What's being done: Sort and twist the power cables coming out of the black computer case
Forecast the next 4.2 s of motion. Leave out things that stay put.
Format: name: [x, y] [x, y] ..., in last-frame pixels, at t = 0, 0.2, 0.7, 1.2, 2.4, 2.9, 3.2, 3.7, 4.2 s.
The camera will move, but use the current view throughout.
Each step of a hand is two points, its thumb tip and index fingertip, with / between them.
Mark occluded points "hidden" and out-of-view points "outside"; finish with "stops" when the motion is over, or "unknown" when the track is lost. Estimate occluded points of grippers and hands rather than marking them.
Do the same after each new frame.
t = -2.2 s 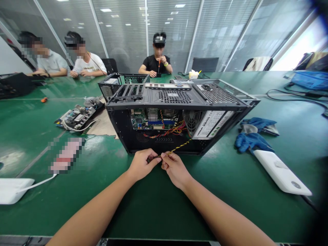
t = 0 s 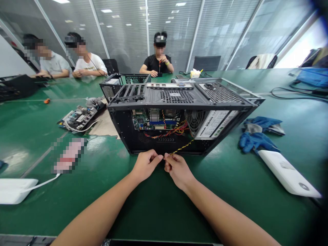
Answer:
left hand: [162, 156]/[158, 162] [161, 154]/[157, 164] [161, 156]/[158, 163] [163, 163]/[163, 159] [162, 159]/[158, 159] [161, 158]/[159, 156] [160, 157]/[158, 157] stops

